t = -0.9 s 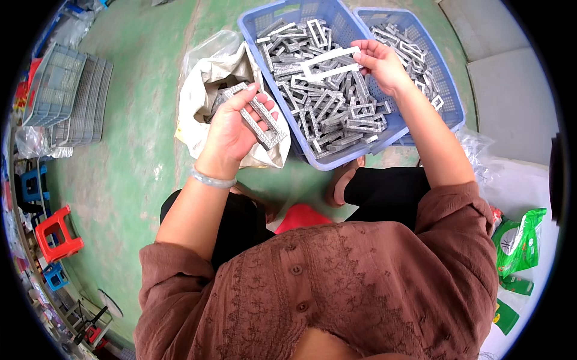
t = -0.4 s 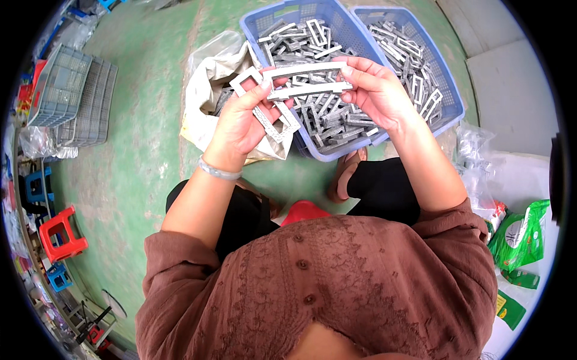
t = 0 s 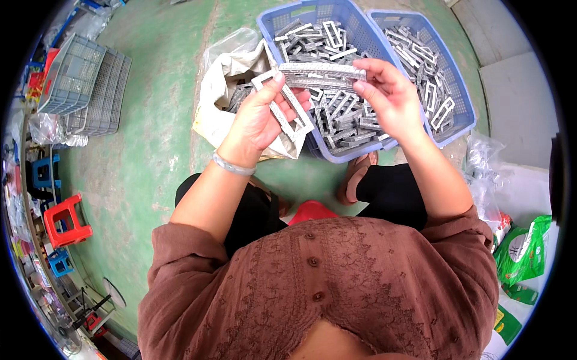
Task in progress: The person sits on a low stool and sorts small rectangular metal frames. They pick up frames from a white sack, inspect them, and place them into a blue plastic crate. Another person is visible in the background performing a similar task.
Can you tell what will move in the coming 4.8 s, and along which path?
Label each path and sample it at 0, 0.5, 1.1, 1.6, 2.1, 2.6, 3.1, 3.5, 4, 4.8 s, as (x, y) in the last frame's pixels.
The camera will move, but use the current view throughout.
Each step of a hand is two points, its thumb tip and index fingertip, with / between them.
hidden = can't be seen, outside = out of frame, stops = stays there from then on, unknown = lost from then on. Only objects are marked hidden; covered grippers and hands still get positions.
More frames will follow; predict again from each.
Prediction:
rectangular silver metal frame: (321, 76) (304, 90) (301, 98) hidden hidden hidden hidden hidden hidden hidden
rectangular silver metal frame: hidden hidden hidden hidden hidden hidden (334, 83) (331, 81) (327, 91) (320, 87)
left hand: (280, 76)/(294, 77) (268, 80)/(286, 67) (275, 77)/(292, 69) (252, 94)/(242, 74) (282, 99)/(271, 83) (289, 100)/(281, 86) (312, 98)/(309, 66) (292, 79)/(300, 69) (273, 65)/(304, 82) (261, 63)/(301, 88)
right hand: (356, 87)/(355, 66) (341, 115)/(334, 93) (324, 127)/(328, 85) (361, 88)/(361, 71) (345, 101)/(337, 87) (347, 87)/(342, 74) (364, 64)/(355, 57) (371, 68)/(360, 64) (364, 71)/(352, 86) (365, 62)/(343, 88)

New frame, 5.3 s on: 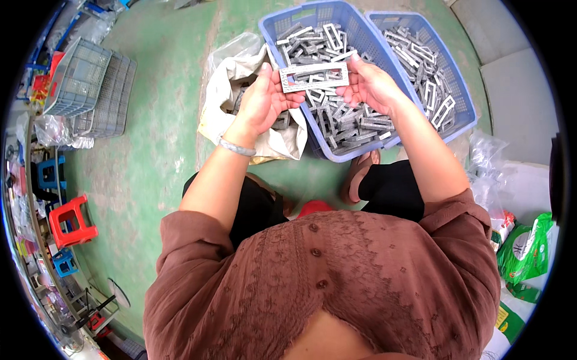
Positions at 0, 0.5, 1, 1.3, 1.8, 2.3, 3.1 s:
rectangular silver metal frame: (314, 76) (314, 60) (307, 75) (307, 75) (308, 76) stops
left hand: (266, 64)/(297, 74) (263, 54)/(290, 55) (289, 62)/(296, 51) (290, 62)/(294, 51) (276, 57)/(295, 53) (273, 57)/(294, 55) (272, 59)/(292, 56)
right hand: (353, 55)/(334, 74) (352, 62)/(335, 67) (330, 94)/(313, 84) (332, 88)/(307, 85) (338, 79)/(308, 86) (337, 80)/(307, 87) (332, 83)/(308, 87)

